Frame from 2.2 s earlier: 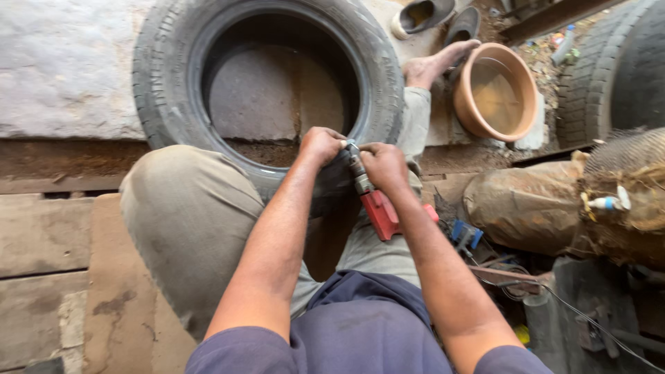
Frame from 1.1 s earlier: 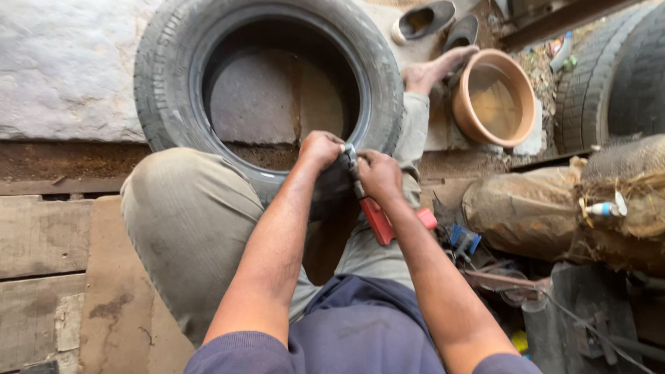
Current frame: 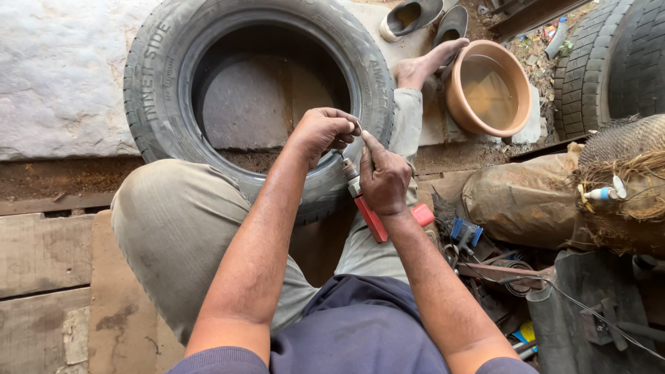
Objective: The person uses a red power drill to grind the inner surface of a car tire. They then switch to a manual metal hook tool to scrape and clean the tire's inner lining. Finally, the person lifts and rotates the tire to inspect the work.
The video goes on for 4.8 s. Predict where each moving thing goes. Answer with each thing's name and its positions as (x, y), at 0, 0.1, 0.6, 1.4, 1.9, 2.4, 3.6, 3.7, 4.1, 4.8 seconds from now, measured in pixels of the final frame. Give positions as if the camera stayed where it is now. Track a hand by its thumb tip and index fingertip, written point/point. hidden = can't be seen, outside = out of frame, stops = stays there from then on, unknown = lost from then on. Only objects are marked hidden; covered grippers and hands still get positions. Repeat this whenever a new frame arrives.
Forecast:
metal hook tool: (361, 129) (361, 128) (366, 134) (364, 130) (360, 131) (360, 131) (350, 141) stops
left hand: (351, 125)/(357, 123) (350, 125)/(356, 121) (357, 122)/(357, 116) (360, 121)/(357, 114) (354, 116)/(351, 120) (349, 113)/(349, 122) (337, 146)/(334, 141) stops
right hand: (365, 148)/(364, 131) (365, 148)/(364, 132) (363, 146)/(368, 128) (366, 142)/(362, 130) (362, 145)/(360, 133) (364, 147)/(362, 134) (358, 149)/(353, 143) (352, 148)/(348, 142) (352, 146)/(347, 140) (357, 152)/(351, 147)

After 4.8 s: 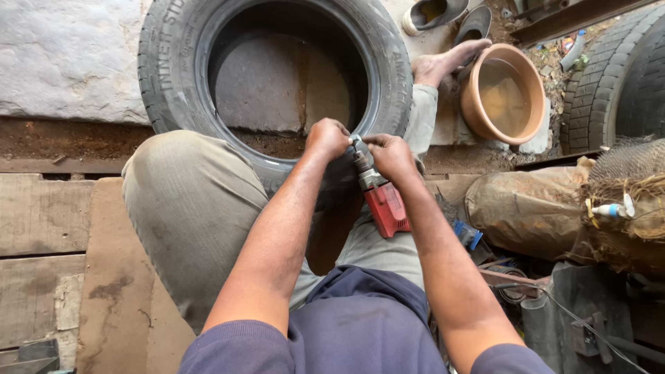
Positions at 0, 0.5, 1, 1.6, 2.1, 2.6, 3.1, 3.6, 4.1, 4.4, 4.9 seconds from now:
metal hook tool: (364, 139) (365, 131) (370, 130) (377, 129) (374, 129) (374, 129) (374, 135) (375, 140) (368, 139) (363, 142) hidden
left hand: (351, 141)/(349, 135) (350, 140)/(345, 134) (346, 139)/(342, 134) (368, 108)/(365, 103) (364, 111)/(364, 104) (365, 112)/(365, 106) (369, 117)/(366, 107) (364, 117)/(364, 111) (357, 122)/(356, 113) (345, 134)/(340, 129) (348, 139)/(341, 136)
right hand: (370, 147)/(364, 142) (370, 137)/(366, 131) (369, 148)/(364, 141) (380, 137)/(377, 131) (379, 140)/(375, 133) (378, 141)/(375, 134) (380, 142)/(376, 133) (383, 146)/(373, 137) (373, 145)/(365, 138) (366, 150)/(363, 140) (360, 150)/(356, 137)

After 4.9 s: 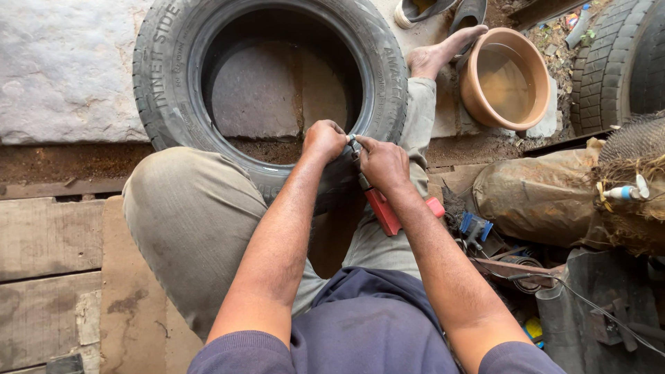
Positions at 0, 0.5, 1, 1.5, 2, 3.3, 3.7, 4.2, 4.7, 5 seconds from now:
metal hook tool: hidden hidden hidden hidden hidden (378, 121) (379, 128) (383, 122) (381, 106) (373, 114)
left hand: (350, 138)/(342, 136) (351, 141)/(344, 139) (348, 145)/(341, 142) (349, 146)/(343, 143) (352, 147)/(348, 144) (368, 98)/(368, 90) (369, 107)/(370, 98) (360, 107)/(357, 95) (346, 128)/(342, 120) (340, 141)/(336, 136)
right hand: (362, 149)/(357, 137) (362, 149)/(357, 139) (365, 152)/(359, 144) (360, 157)/(356, 149) (367, 152)/(363, 144) (388, 128)/(375, 116) (388, 130)/(375, 119) (412, 120)/(391, 112) (369, 117)/(364, 115) (361, 124)/(359, 126)

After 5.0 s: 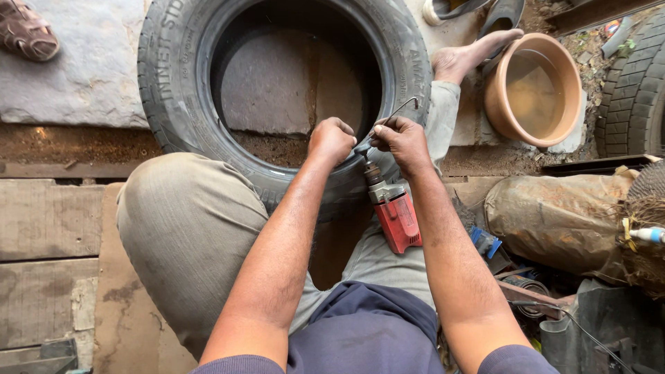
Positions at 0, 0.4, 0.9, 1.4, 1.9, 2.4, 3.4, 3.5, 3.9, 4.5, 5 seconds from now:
left hand: (354, 140)/(350, 134) (356, 146)/(356, 143) (361, 147)/(357, 143) (366, 147)/(357, 145) stops

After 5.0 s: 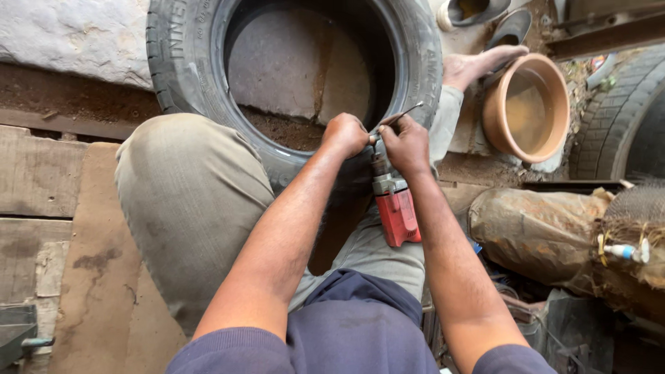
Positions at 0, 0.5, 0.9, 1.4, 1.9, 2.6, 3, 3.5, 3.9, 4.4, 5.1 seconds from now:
metal hook tool: (400, 115) (399, 112) (397, 110) (410, 115) (407, 114) (401, 116) (392, 117) (384, 121) (381, 126) (392, 125) (413, 115)
left hand: (373, 140)/(363, 136) (374, 141)/(365, 138) (373, 141)/(365, 138) (374, 141)/(364, 137) (373, 141)/(364, 137) (375, 141)/(365, 138) (359, 142)/(352, 140) (365, 144)/(357, 140) (364, 145)/(356, 142) (371, 144)/(362, 139) (372, 142)/(363, 139)
right hand: (382, 125)/(383, 124) (383, 125)/(384, 123) (382, 123)/(383, 122) (394, 121)/(393, 120) (388, 123)/(387, 119) (384, 127)/(381, 124) (375, 130)/(376, 125) (374, 133)/(371, 131) (375, 134)/(372, 132) (382, 133)/(377, 129) (394, 125)/(392, 120)

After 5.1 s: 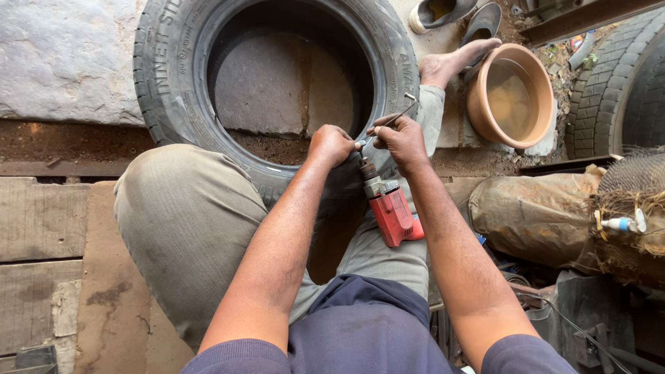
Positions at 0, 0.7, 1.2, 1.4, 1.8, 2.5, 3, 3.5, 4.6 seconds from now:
red power drill: (390, 212) (390, 212) (390, 212) (390, 212) (390, 212) (390, 212) (390, 212) (390, 212) (445, 207)
metal hook tool: (396, 116) (389, 113) (387, 116) (387, 119) (385, 118) (414, 115) (410, 115) (415, 115) (338, 63)
left hand: (360, 147)/(352, 145) (362, 147)/(353, 145) (362, 147)/(353, 144) (362, 146)/(353, 144) (361, 148)/(353, 144) (362, 118)/(363, 111) (378, 115)/(377, 107) (376, 116)/(380, 104) (313, 59)/(308, 37)
right hand: (378, 128)/(376, 124) (373, 124)/(372, 123) (370, 125)/(373, 127) (368, 126)/(371, 129) (368, 127)/(372, 129) (398, 114)/(397, 114) (397, 110)/(393, 111) (400, 111)/(398, 109) (416, 190)/(460, 171)

